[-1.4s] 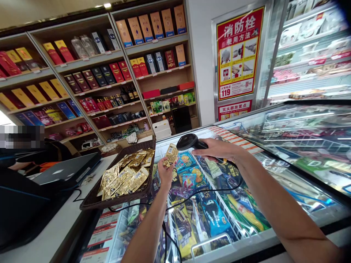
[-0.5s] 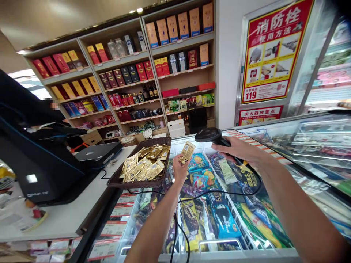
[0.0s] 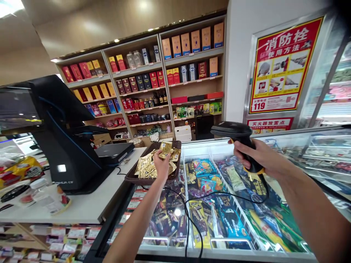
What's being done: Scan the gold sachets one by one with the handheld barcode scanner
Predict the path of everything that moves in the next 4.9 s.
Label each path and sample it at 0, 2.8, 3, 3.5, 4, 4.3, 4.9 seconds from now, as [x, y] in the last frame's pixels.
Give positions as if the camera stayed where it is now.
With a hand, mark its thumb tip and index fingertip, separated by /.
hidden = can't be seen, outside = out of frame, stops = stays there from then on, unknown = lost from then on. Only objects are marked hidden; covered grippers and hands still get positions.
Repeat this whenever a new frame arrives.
black handheld barcode scanner: [240, 139] [219, 173] [215, 174] [197, 174] [151, 162] [148, 163] [156, 164]
gold sachet: hidden hidden hidden hidden hidden [172, 166] [209, 156]
right hand: [231, 146]/[234, 150] [222, 175]/[220, 175] [217, 182]/[215, 172] [199, 201]/[202, 181] [179, 170]/[182, 164] [168, 174]/[176, 165] [207, 151]/[207, 153]

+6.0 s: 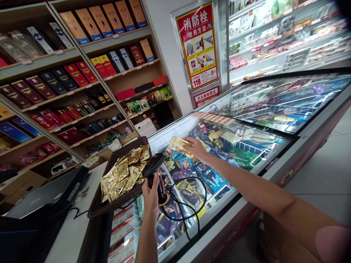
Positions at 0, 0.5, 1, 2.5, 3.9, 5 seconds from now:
black handheld barcode scanner: [154, 171] [158, 171] [153, 172] [126, 179] [155, 171] [155, 170]
gold sachet: [181, 146] [182, 144] [188, 141] hidden hidden hidden
gold sachet: hidden hidden hidden [156, 145] [180, 144] [189, 137]
left hand: [158, 173]/[159, 177] [164, 175]/[164, 177] [158, 173]/[160, 176] [131, 178]/[137, 181] [162, 177]/[161, 178] [161, 174]/[162, 177]
right hand: [183, 146]/[181, 142] [183, 144]/[185, 140] [193, 140]/[193, 137] [157, 145]/[162, 148] [187, 140]/[192, 144] [197, 133]/[199, 137]

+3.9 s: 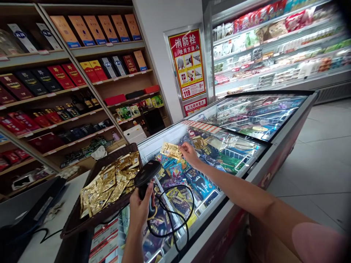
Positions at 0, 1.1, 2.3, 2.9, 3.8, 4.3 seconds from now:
black handheld barcode scanner: [146, 178] [146, 178] [97, 198] [93, 163] [125, 157] [100, 171]
gold sachet: [171, 150] [180, 144] hidden hidden hidden hidden
gold sachet: hidden hidden [124, 166] [129, 157] [149, 138] hidden
left hand: [153, 184]/[152, 186] [152, 182]/[153, 185] [104, 194]/[111, 199] [104, 161]/[105, 164] [133, 158]/[129, 168] [111, 169]/[107, 179]
right hand: [179, 147]/[183, 151] [188, 141]/[190, 144] [120, 171]/[130, 163] [137, 157]/[136, 155] [155, 141]/[157, 136] unknown

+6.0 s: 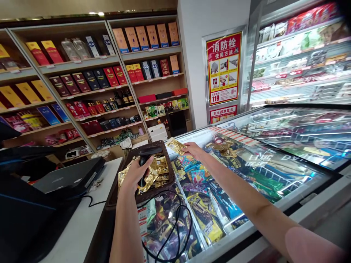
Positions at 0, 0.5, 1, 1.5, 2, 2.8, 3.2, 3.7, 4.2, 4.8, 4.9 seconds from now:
black handheld barcode scanner: [147, 156] [154, 156] [116, 163] [124, 161] [141, 157] [141, 159] [128, 161] [127, 161] [152, 156] stops
gold sachet: [177, 146] [188, 143] [214, 147] hidden hidden hidden hidden hidden hidden hidden hidden
gold sachet: hidden hidden hidden [140, 168] [169, 150] [198, 149] [210, 149] hidden hidden hidden hidden
gold sachet: hidden hidden hidden hidden hidden hidden hidden [154, 163] [179, 150] stops
left hand: [155, 158]/[148, 165] [162, 159]/[156, 165] [127, 164]/[120, 172] [133, 163]/[126, 170] [149, 161]/[143, 167] [150, 161]/[142, 168] [138, 162]/[132, 171] [138, 161]/[131, 171] [159, 160]/[152, 166] stops
right hand: [180, 150]/[181, 147] [194, 147]/[194, 143] [192, 151]/[193, 148] [143, 173]/[147, 171] [174, 149]/[176, 152] unknown

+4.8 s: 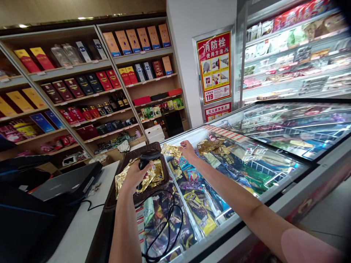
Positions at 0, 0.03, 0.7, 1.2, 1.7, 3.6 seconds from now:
black handheld barcode scanner: [147, 158] [147, 158] [124, 165] [105, 171] [110, 169] [106, 175]
gold sachet: [172, 150] [173, 150] [198, 150] hidden hidden hidden
gold sachet: hidden hidden hidden [137, 181] [143, 168] hidden
right hand: [179, 148]/[180, 145] [180, 148]/[181, 145] [164, 160]/[164, 155] [137, 193]/[139, 176] [152, 172]/[145, 177] [156, 190]/[150, 178]

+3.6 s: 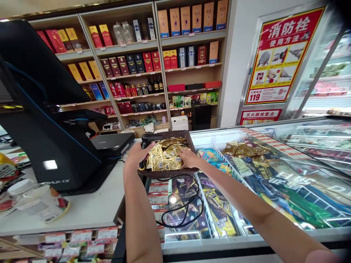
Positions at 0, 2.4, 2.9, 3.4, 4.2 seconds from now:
black handheld barcode scanner: [148, 140] [142, 139] [148, 137] [166, 131] [184, 135]
gold sachet: hidden [180, 147] [181, 136] [204, 139] [206, 135]
left hand: [157, 143]/[149, 150] [150, 141]/[144, 147] [157, 140]/[150, 147] [174, 135]/[167, 142] [193, 141]/[183, 145]
right hand: [181, 170]/[177, 158] [184, 147]/[186, 142] [180, 136]/[183, 137] [206, 141]/[209, 137] [208, 141]/[210, 136]

